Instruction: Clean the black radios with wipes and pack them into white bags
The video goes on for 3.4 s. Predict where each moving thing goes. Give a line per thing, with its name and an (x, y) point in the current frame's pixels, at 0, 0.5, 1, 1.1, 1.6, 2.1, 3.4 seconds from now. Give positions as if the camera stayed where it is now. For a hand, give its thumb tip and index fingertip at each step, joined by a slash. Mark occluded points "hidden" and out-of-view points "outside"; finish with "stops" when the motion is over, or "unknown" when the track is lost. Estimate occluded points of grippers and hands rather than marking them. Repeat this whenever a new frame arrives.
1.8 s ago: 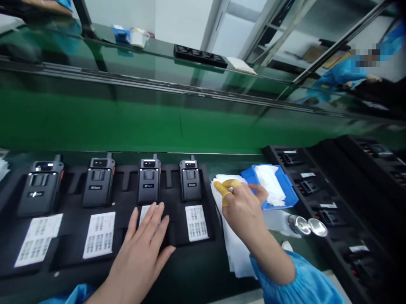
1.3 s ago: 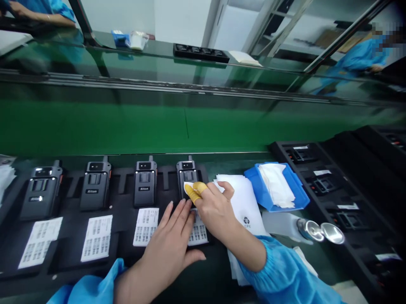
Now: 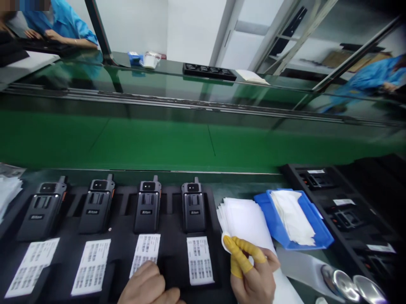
small white wipe: (226, 241) (240, 239) (217, 227) (196, 216) (147, 191) (170, 184) (158, 185)
right hand: (238, 254)/(231, 241) (252, 254)/(247, 246) (233, 246)/(227, 245) (211, 233)/(200, 231) (156, 200)/(157, 210) (180, 193)/(178, 205) (168, 192)/(166, 202)

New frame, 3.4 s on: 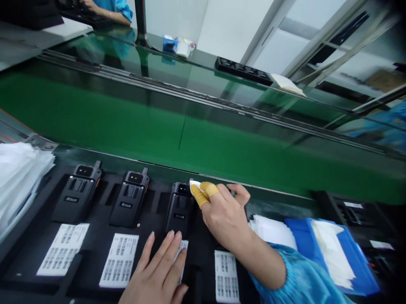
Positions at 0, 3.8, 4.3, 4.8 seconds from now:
small white wipe: (194, 186) hidden hidden (242, 264)

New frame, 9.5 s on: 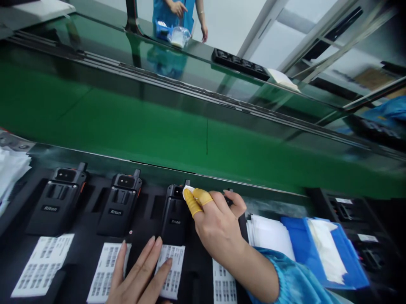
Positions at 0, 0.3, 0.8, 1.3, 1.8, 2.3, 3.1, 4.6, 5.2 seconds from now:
small white wipe: (188, 193) (190, 196) (206, 203) (159, 198) (135, 182) (140, 184) (113, 186) (72, 180) (71, 179)
left hand: (163, 287)/(172, 264) (163, 284)/(171, 263) (157, 294)/(171, 267) outside/(108, 275) (108, 291)/(119, 264) (115, 289)/(120, 265) (70, 292)/(78, 272) (85, 277)/(84, 257) (85, 276)/(86, 257)
right hand: (201, 206)/(186, 200) (202, 214)/(192, 216) (224, 218)/(208, 216) (171, 214)/(167, 220) (146, 193)/(144, 204) (151, 195)/(149, 207) (124, 194)/(124, 205) (84, 186)/(89, 202) (84, 188)/(86, 202)

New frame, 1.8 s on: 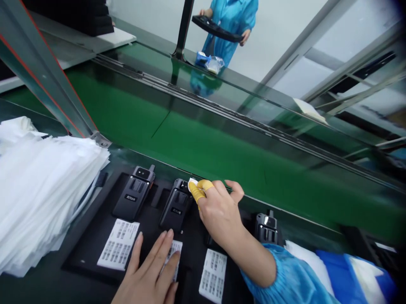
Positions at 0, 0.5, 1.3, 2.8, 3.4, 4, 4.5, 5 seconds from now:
small white wipe: (192, 184) (197, 186) (178, 185) (148, 173) (146, 173) (148, 175) (157, 176) (152, 182)
left hand: (176, 274)/(179, 253) (181, 274)/(180, 255) (148, 266)/(154, 251) (153, 258)/(151, 240) stops
right hand: (203, 196)/(199, 205) (208, 198)/(204, 208) (191, 193)/(187, 202) (160, 180)/(161, 194) (159, 182)/(157, 193) (160, 183)/(160, 195) (166, 184)/(166, 195) (165, 189)/(161, 198)

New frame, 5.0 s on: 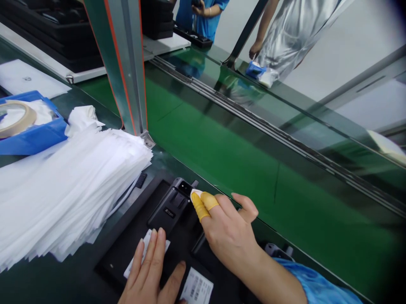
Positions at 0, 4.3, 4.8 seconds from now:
black radio: (202, 245) (239, 253) (244, 243)
left hand: (184, 288)/(183, 264) (208, 250)/(206, 240) unknown

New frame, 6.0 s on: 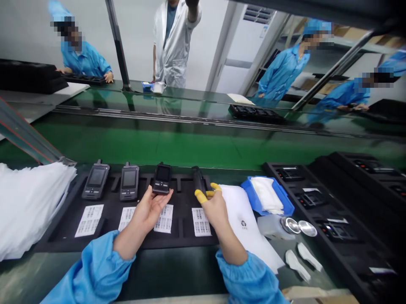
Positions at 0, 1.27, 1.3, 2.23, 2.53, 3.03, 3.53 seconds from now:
small white wipe: (297, 265) (296, 251) (294, 250) (296, 211) (204, 176) (191, 193) (189, 184)
left hand: (153, 187)/(162, 184) (188, 218)/(189, 210) (189, 218)/(190, 211) (202, 235)/(197, 210) stops
right hand: (197, 191)/(207, 184) (300, 247)/(295, 250) (302, 248)/(300, 253) (302, 221)/(292, 212) (214, 177)/(203, 176) (195, 188)/(189, 189) (194, 184)/(188, 184)

